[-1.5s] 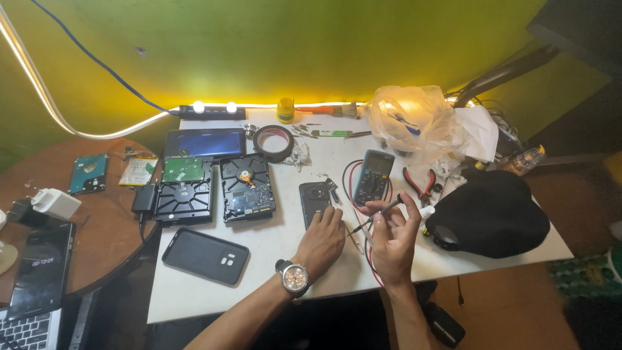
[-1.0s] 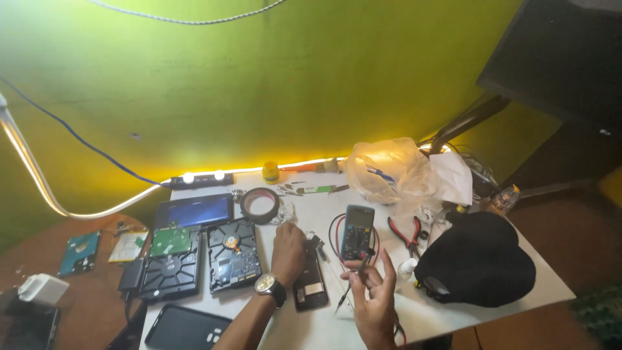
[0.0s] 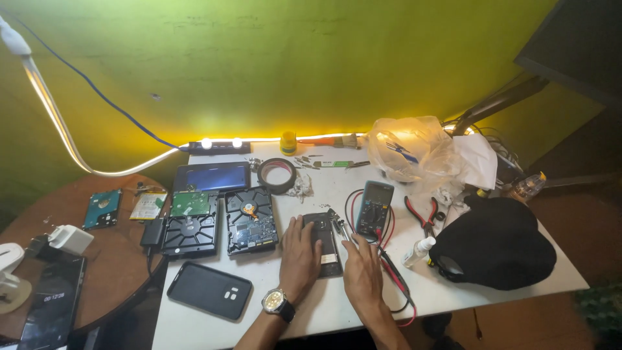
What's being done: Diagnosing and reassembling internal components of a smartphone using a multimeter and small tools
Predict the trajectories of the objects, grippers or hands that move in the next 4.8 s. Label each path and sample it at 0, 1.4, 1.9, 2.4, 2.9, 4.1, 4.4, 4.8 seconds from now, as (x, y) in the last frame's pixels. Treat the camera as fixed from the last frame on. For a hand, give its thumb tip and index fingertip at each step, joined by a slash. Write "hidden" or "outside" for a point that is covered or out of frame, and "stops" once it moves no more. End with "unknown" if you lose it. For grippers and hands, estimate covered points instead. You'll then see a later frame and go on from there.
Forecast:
black smartphone: (322, 244) (320, 244) (314, 244) (309, 249) (306, 247) (313, 253) stops
metal tweezers: hidden (351, 261) (351, 261) (351, 261) (347, 250) (337, 257) (351, 258) (354, 257)
left hand: (318, 241)/(313, 224) (313, 248)/(308, 225) (303, 246)/(307, 229) (310, 245)/(305, 233) (312, 250)/(301, 230) (312, 246)/(306, 233) stops
right hand: (357, 259)/(344, 240) (335, 263)/(339, 239) (329, 269)/(332, 242) (342, 260)/(341, 252) (367, 260)/(364, 247) (353, 258)/(349, 236) (353, 251)/(352, 241) (350, 250)/(358, 246)

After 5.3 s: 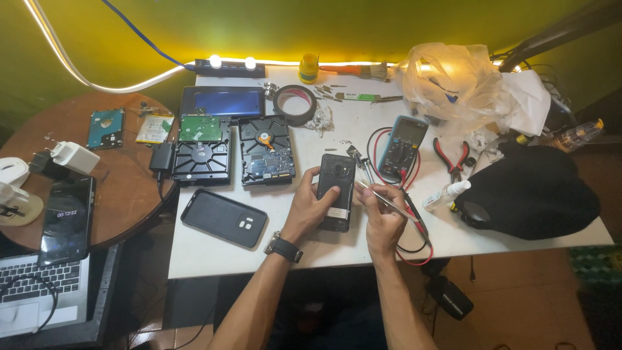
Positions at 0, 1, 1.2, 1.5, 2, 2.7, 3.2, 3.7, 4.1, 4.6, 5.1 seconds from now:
metal tweezers: (388, 201) (385, 203) (386, 204) (385, 205) (399, 205) (353, 195) (358, 203) (362, 211) stops
black inner phone cover plate: (336, 181) (336, 183) (337, 184) (337, 184) (331, 181) (322, 179) (333, 176) (357, 173) (367, 169) (357, 140) (340, 118)
left hand: (337, 188)/(328, 170) (347, 193)/(323, 154) (356, 199)/(323, 154) (357, 201)/(323, 155) (347, 188)/(320, 154) (318, 176)/(320, 155) (340, 187)/(321, 155) (330, 177)/(316, 153) (332, 178)/(317, 154) (331, 187)/(313, 150) (329, 183)/(307, 147)
right hand: (366, 188)/(374, 189) (363, 189)/(366, 183) (361, 189)/(365, 184) (362, 188)/(367, 182) (401, 197)/(395, 190) (362, 205)/(361, 185) (340, 170)/(344, 166) (373, 168)/(371, 164) (382, 163)/(388, 157) (371, 135)/(373, 128) (352, 119)/(354, 106)

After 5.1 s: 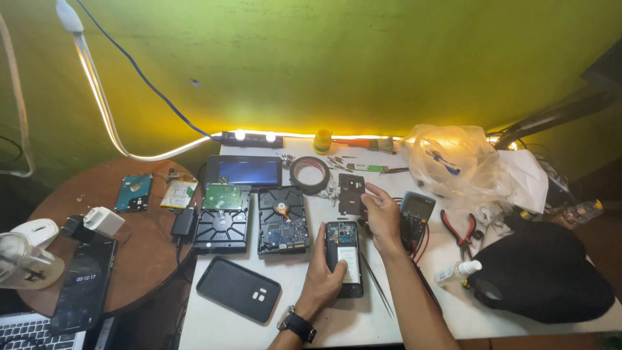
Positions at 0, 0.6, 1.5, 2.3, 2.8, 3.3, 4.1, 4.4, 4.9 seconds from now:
black inner phone cover plate: (352, 195) (307, 166) (313, 168) stops
left hand: (342, 260)/(322, 223) (340, 257)/(323, 221) (340, 261)/(320, 224) (340, 253)/(327, 225) (337, 250)/(327, 225) (346, 254)/(334, 226) (349, 264)/(331, 236) stops
right hand: (364, 196)/(365, 183) (318, 164)/(319, 154) (324, 166)/(330, 156) (359, 247)/(367, 223) (363, 254)/(364, 232) (353, 254)/(356, 245) (340, 244)/(341, 245) (341, 244)/(343, 246) (345, 248)/(348, 246)

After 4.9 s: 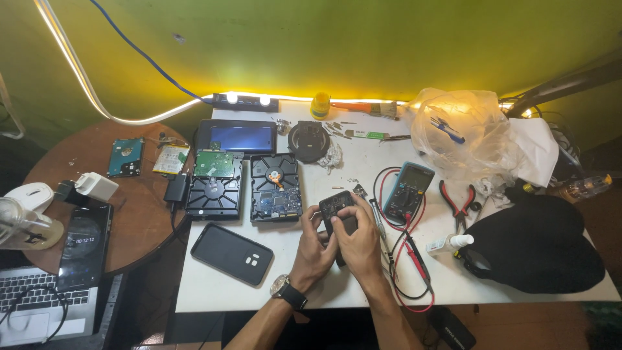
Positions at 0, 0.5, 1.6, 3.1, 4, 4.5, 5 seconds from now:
left hand: (338, 230)/(323, 208) (332, 232)/(323, 203) (332, 225)/(337, 218) (330, 229)/(316, 198) (326, 226)/(316, 200) (318, 229)/(325, 205) (334, 230)/(331, 204)
right hand: (336, 219)/(339, 217) (338, 220)/(339, 213) (345, 230)/(361, 208) (351, 232)/(358, 208) (352, 230)/(353, 209) (360, 230)/(357, 209) (365, 227)/(354, 213)

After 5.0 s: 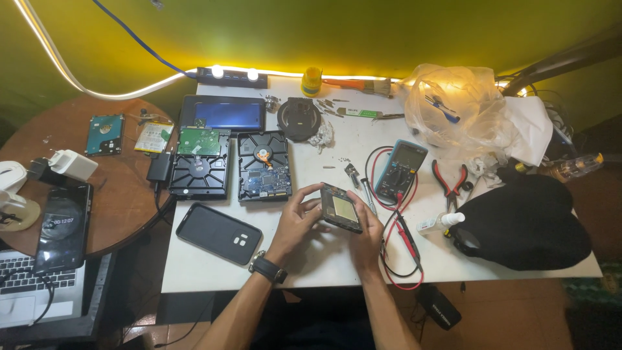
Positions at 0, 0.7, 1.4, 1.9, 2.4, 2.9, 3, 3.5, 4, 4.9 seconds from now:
black smartphone: (340, 208) (344, 207) (336, 208) (337, 203) (330, 210) (327, 204) (329, 205) (332, 207) (329, 208) (334, 206)
left hand: (325, 208)/(322, 182) (327, 207)/(323, 190) (326, 204)/(324, 179) (335, 219)/(323, 177) (332, 214)/(321, 189) (327, 211)/(313, 184) (330, 214)/(316, 183) (336, 220)/(323, 186) (319, 204)/(321, 187) (339, 226)/(320, 180)
right hand: (357, 205)/(346, 191) (361, 204)/(349, 193) (358, 207)/(357, 189) (342, 207)/(359, 187) (349, 204)/(348, 198) (331, 220)/(339, 186) (334, 215)/(341, 188) (343, 207)/(337, 209) (328, 216)/(330, 195) (347, 207)/(338, 192)

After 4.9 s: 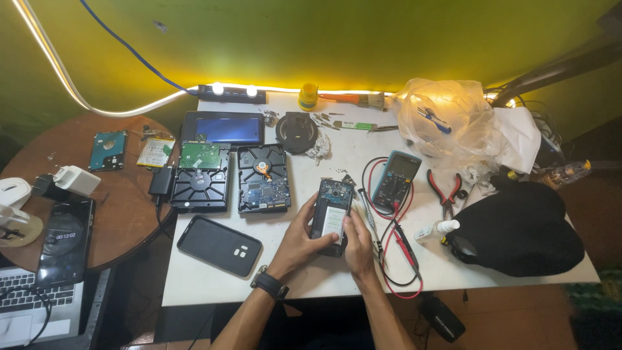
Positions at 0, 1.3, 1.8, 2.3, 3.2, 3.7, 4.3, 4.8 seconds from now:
left hand: (336, 236)/(317, 191) (327, 232)/(314, 188) (328, 231)/(314, 194) (322, 216)/(314, 196) (316, 215)/(326, 201) (316, 215)/(329, 204) (317, 216)/(329, 204) (320, 217)/(318, 196)
right hand: (343, 218)/(335, 203) (334, 225)/(340, 208) (344, 217)/(338, 212) (341, 219)/(332, 212) (332, 223)/(337, 206) (328, 225)/(338, 207) (327, 227)/(337, 207) (341, 215)/(332, 227)

